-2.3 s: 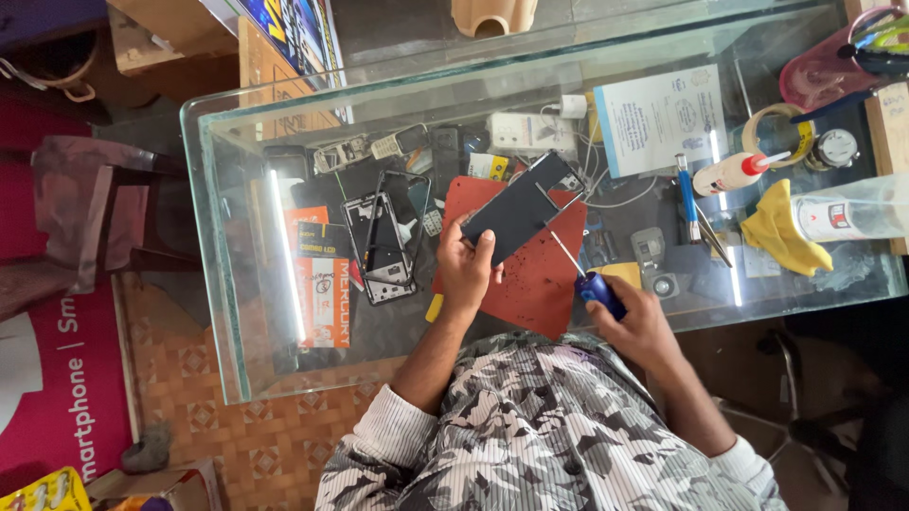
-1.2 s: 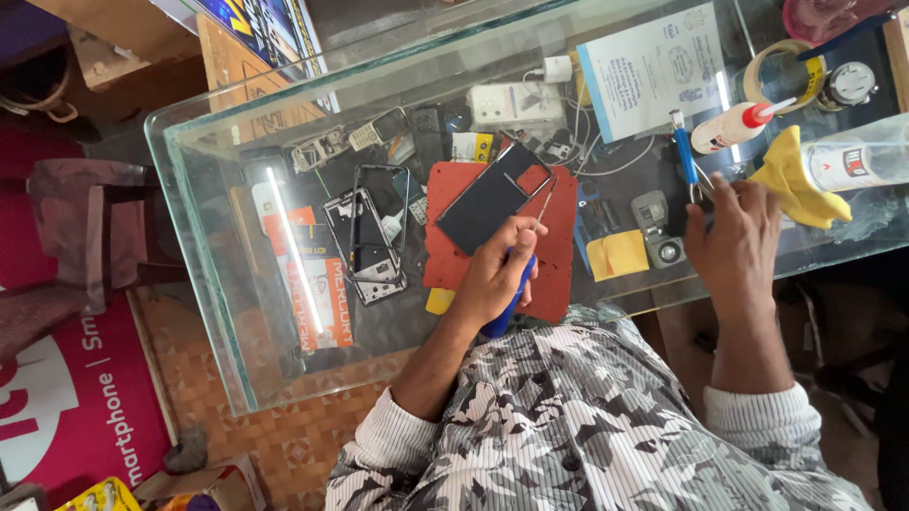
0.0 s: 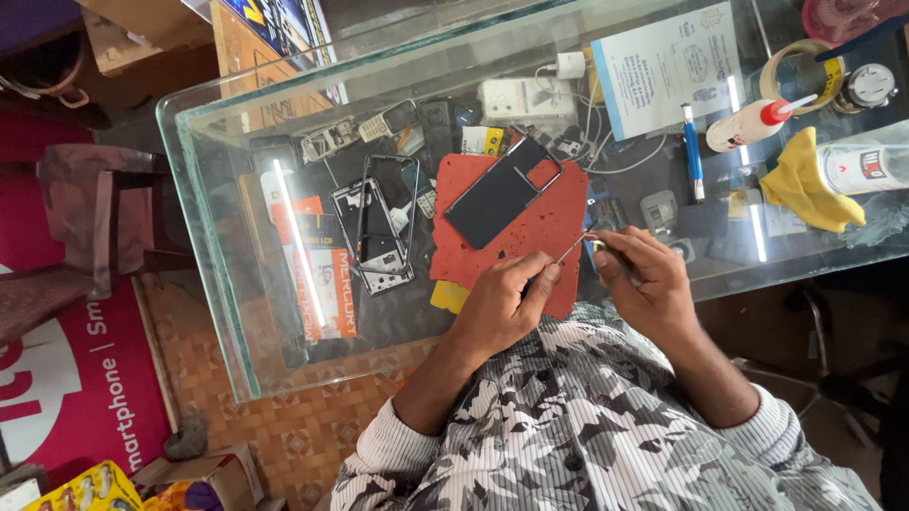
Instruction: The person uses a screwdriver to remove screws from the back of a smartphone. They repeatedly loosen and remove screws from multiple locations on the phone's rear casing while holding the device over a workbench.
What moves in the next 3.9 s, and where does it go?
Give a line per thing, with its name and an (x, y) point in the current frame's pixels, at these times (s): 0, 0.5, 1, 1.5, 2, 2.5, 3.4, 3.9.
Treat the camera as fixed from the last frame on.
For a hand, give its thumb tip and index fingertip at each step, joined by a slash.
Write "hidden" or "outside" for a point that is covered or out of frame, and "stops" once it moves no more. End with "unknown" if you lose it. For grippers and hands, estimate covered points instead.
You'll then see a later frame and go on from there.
blue-handled electric screwdriver: (530, 287) (535, 293) (539, 303) (524, 312) (525, 308) (534, 311) (529, 316) (517, 317)
silver metal tweezers: (614, 251) (608, 256) (626, 262) (605, 273) (584, 284) (631, 262) (600, 281) (681, 227)
left hand: (556, 269)/(552, 278) (562, 277)/(558, 277) (564, 292)/(547, 308) (552, 302)/(543, 327) (553, 292)/(542, 302) (562, 296)/(550, 308) (553, 301)/(553, 294) (542, 302)/(543, 297)
right hand: (596, 253)/(592, 236) (597, 254)/(593, 255) (614, 254)/(600, 261) (710, 210)/(690, 224) (577, 289)/(574, 287) (621, 259)/(610, 272) (589, 279)/(580, 282) (686, 237)/(670, 241)

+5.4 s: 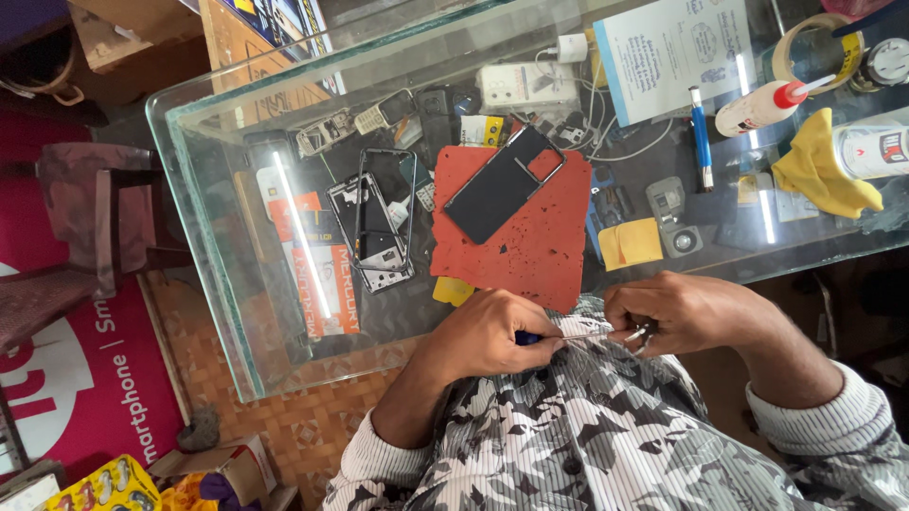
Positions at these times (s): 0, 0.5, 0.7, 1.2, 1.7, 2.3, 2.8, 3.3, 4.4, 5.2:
black phone back cover: (503, 185) (503, 185) (503, 185) (503, 185) (503, 185) (503, 185) (503, 184) (532, 201) (551, 193) (555, 194)
blue-handled electric screwdriver: (524, 338) (518, 334) (510, 318) (471, 249) (443, 245) (562, 227) (586, 234) (558, 261) stops
silver metal tweezers: (642, 334) (640, 330) (636, 314) (603, 240) (640, 212) (688, 176) stops
left hand: (556, 349)/(554, 341) (551, 347)/(548, 338) (541, 333)/(536, 325) (503, 266)/(505, 255) (453, 201)/(467, 212) (547, 205)/(555, 183) (498, 221)/(451, 197) (483, 217)/(496, 184) (508, 228)/(513, 207) (507, 225)/(519, 233)
right hand: (628, 349)/(627, 328) (639, 349)/(628, 323) (633, 333)/(620, 311) (607, 262)/(593, 236) (667, 159)/(695, 157) (546, 250)/(550, 208) (576, 242)/(576, 223) (558, 285)/(560, 224) (561, 284)/(576, 219) (563, 284)/(573, 222)

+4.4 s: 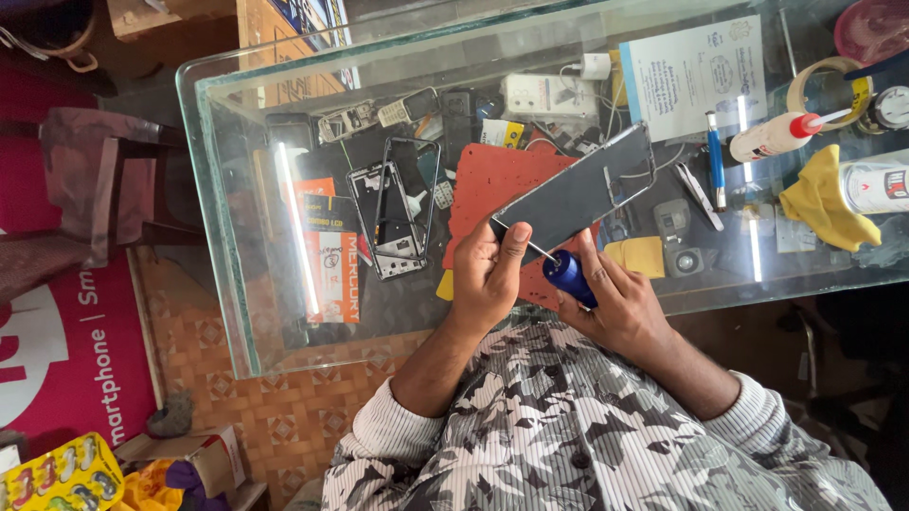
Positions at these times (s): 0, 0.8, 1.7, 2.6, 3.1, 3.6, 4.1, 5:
black phone back cover: (572, 196) (577, 197) (568, 208) (565, 226) (575, 225) (571, 222) (572, 212) (568, 211)
left hand: (522, 230)/(527, 210) (520, 227)/(531, 236) (512, 224)/(517, 189) (517, 230)/(521, 213) (522, 226)/(535, 204) (520, 226)/(532, 202) (518, 224)/(527, 199) (513, 221)/(518, 195)
right hand: (565, 292)/(587, 228) (566, 292)/(583, 230) (578, 285)/(593, 224) stops

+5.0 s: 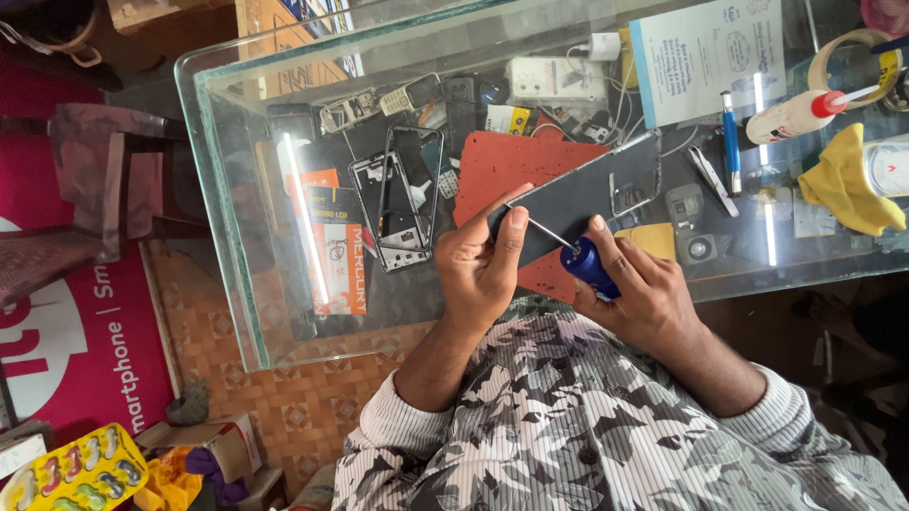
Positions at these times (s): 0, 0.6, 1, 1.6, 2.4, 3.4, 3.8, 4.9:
left hand: (519, 211)/(524, 183) (525, 214)/(529, 187) (521, 211)/(524, 185) (521, 213)/(527, 187) (516, 224)/(508, 208) (524, 217)/(524, 183) (515, 225)/(533, 189) (533, 218)/(526, 184)

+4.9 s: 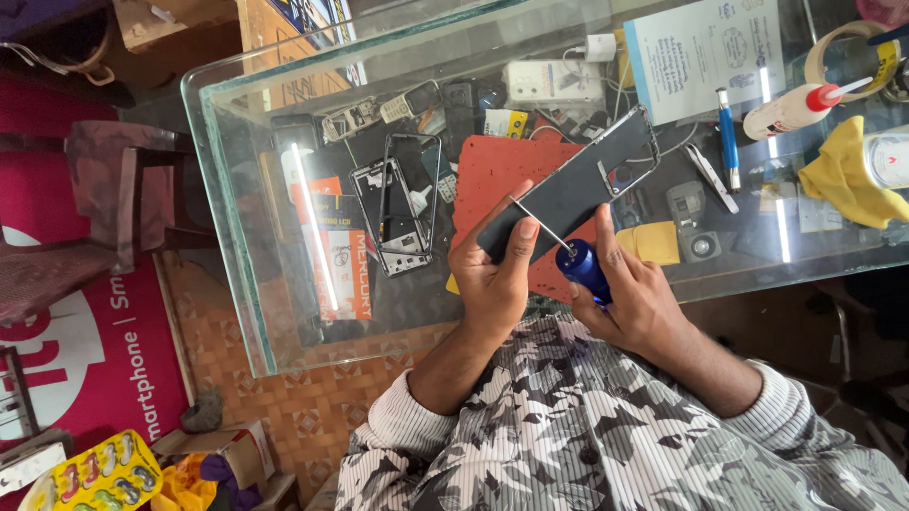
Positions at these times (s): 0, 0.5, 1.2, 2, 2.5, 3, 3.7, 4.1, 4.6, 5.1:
black phone back cover: (567, 190) (567, 190) (559, 197) (555, 196) stops
left hand: (532, 220)/(524, 186) (529, 220)/(524, 188) (526, 217)/(518, 212) (521, 213)/(515, 204) (521, 213)/(514, 205) (521, 213)/(512, 209) stops

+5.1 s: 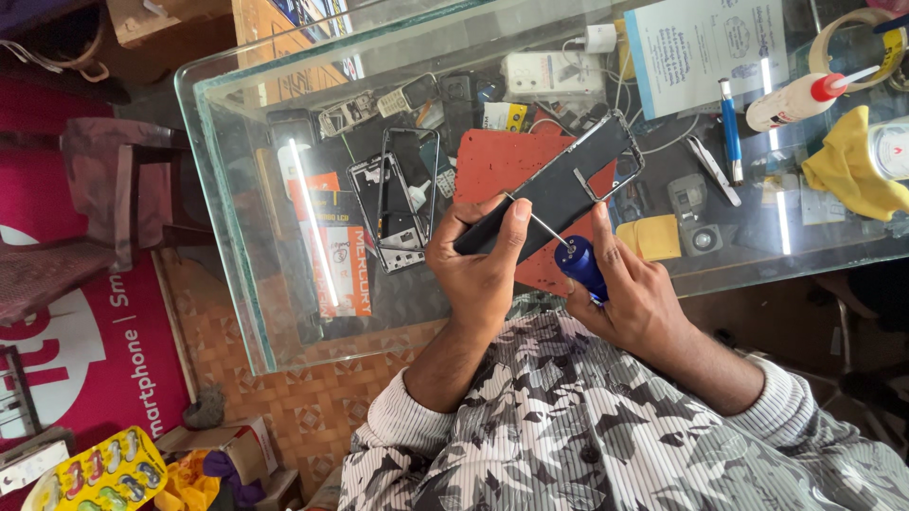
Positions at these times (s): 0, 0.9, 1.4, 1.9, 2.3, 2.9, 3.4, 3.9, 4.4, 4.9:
black phone back cover: (550, 193) (547, 191) (549, 190) (546, 195) (528, 202) (533, 202) (558, 216) (556, 215) (556, 217) (540, 219)
blue-handled electric screwdriver: (578, 260) (578, 257) (581, 254) (578, 253) (573, 247) (573, 243) (606, 254) (609, 252) (598, 257) (583, 262)
left hand: (517, 208)/(506, 206) (514, 208)/(505, 204) (516, 206)/(508, 205) (485, 195)/(495, 188) (494, 196)/(496, 182) (507, 198)/(518, 190) (529, 209)/(540, 196) (532, 214)/(538, 202) (529, 212)/(534, 206) (511, 212)/(517, 210)
right hand: (577, 283)/(604, 205) (578, 279)/(609, 203) (579, 277)/(611, 201) (570, 276)/(599, 197) (568, 273)/(579, 216) (565, 269)/(577, 209) (608, 277)/(614, 217) (606, 271)/(616, 216) (598, 280)/(607, 220) (578, 285)/(593, 228)

